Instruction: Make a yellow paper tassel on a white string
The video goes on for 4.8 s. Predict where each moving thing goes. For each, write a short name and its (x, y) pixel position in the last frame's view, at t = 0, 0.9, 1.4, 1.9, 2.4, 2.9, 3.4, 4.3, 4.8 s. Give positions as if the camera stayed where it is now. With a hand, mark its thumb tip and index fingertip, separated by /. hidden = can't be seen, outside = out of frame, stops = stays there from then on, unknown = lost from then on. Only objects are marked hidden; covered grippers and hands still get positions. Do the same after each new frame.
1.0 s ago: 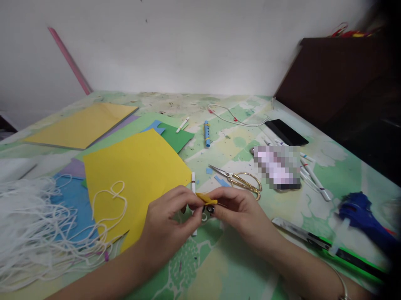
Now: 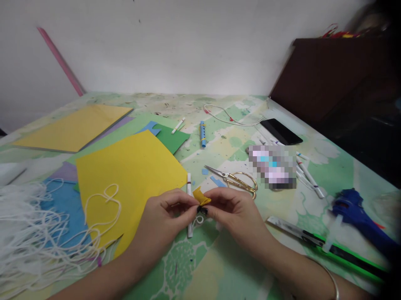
left hand: (197, 206)/(201, 209) (197, 207)/(195, 193) (190, 209)/(197, 201) (200, 205)/(185, 193) (203, 207)/(184, 198) (202, 206)/(183, 200) (201, 207)/(183, 200) (203, 210)/(182, 200) (204, 211)/(183, 199)
right hand: (202, 209)/(200, 200) (201, 210)/(199, 199) (203, 209)/(198, 200) (197, 214)/(199, 203) (196, 214)/(201, 203) (195, 211)/(201, 204) (195, 214)/(201, 205) (196, 218)/(200, 201) (196, 217)/(198, 207)

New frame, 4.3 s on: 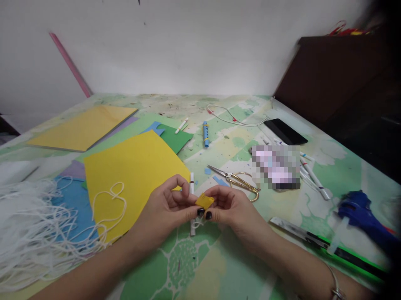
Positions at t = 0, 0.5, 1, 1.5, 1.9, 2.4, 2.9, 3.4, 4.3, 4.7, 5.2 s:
yellow paper tassel with white string: (205, 202) (205, 200) (205, 201) (202, 202) (202, 205) (203, 207) (206, 210) (207, 211) (210, 206) stops
left hand: (206, 209)/(185, 198) (207, 209)/(186, 197) (207, 209)/(186, 198) (205, 214)/(189, 200) (207, 214)/(189, 202) (204, 213)/(191, 207) (204, 219)/(192, 208) (202, 220)/(192, 206) (202, 210)/(196, 202) (201, 210)/(199, 210) (200, 209)/(206, 211)
right hand: (199, 216)/(203, 200) (200, 215)/(202, 206) (200, 213)/(205, 207) (210, 209)/(203, 213) (214, 205)/(205, 214) (213, 211)/(207, 213) (214, 213)/(204, 206) (209, 220)/(200, 210) (212, 212)/(205, 202) (211, 209)/(209, 198) (210, 212)/(206, 202)

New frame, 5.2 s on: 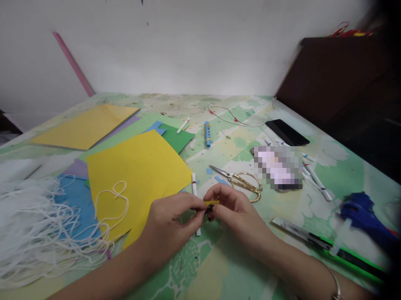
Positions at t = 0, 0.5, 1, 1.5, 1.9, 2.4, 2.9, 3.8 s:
left hand: (202, 209)/(208, 210) (201, 210)/(207, 213) (202, 210)/(208, 213) (201, 209)/(204, 210) (203, 208)/(199, 200) (201, 208)/(202, 204) (204, 214)/(203, 205) (204, 207)/(193, 198)

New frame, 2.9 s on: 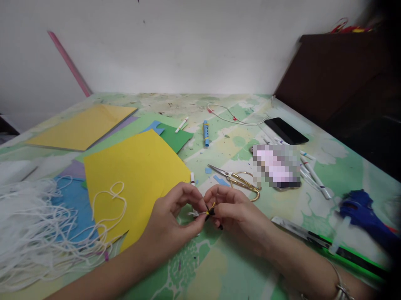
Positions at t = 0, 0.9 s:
left hand: (202, 214)/(201, 205) (203, 207)/(191, 198)
right hand: (213, 217)/(208, 203) (204, 212)/(209, 204)

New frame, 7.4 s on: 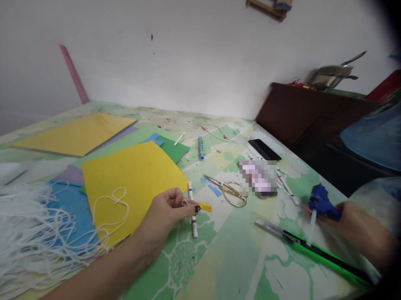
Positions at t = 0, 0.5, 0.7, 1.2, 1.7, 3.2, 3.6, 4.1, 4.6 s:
yellow paper tassel with white string: (204, 207) (203, 205) (203, 206) (204, 206) (204, 207) (198, 202) stops
left hand: (200, 206)/(176, 206) (198, 205)/(176, 205) (198, 206)/(176, 206) (199, 205)/(176, 205) (198, 205)/(174, 207) (196, 202)/(176, 203) (196, 204)/(177, 202) (197, 204)/(180, 201) (198, 202)/(185, 199)

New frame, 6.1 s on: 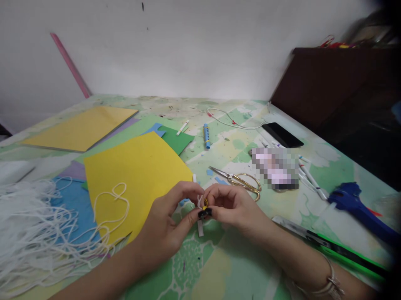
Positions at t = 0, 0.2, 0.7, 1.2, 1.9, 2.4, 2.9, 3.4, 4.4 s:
yellow paper tassel with white string: (205, 207) (206, 207) (209, 206) (210, 203) (207, 203) (207, 203) (211, 195) (220, 188) hidden
left hand: (200, 208)/(203, 197) (201, 207)/(205, 196) (200, 203)/(199, 190) (200, 203)/(197, 188) (200, 203)/(199, 188) (200, 201)/(196, 186) (183, 177)/(183, 174) (193, 149)/(197, 156) unknown
right hand: (208, 216)/(213, 211) (205, 214)/(214, 210) (202, 216)/(208, 199) (206, 211)/(212, 205) (205, 211)/(210, 208) (208, 208)/(210, 203) (212, 200)/(216, 193) (219, 190)/(219, 184) (227, 200)/(225, 201)

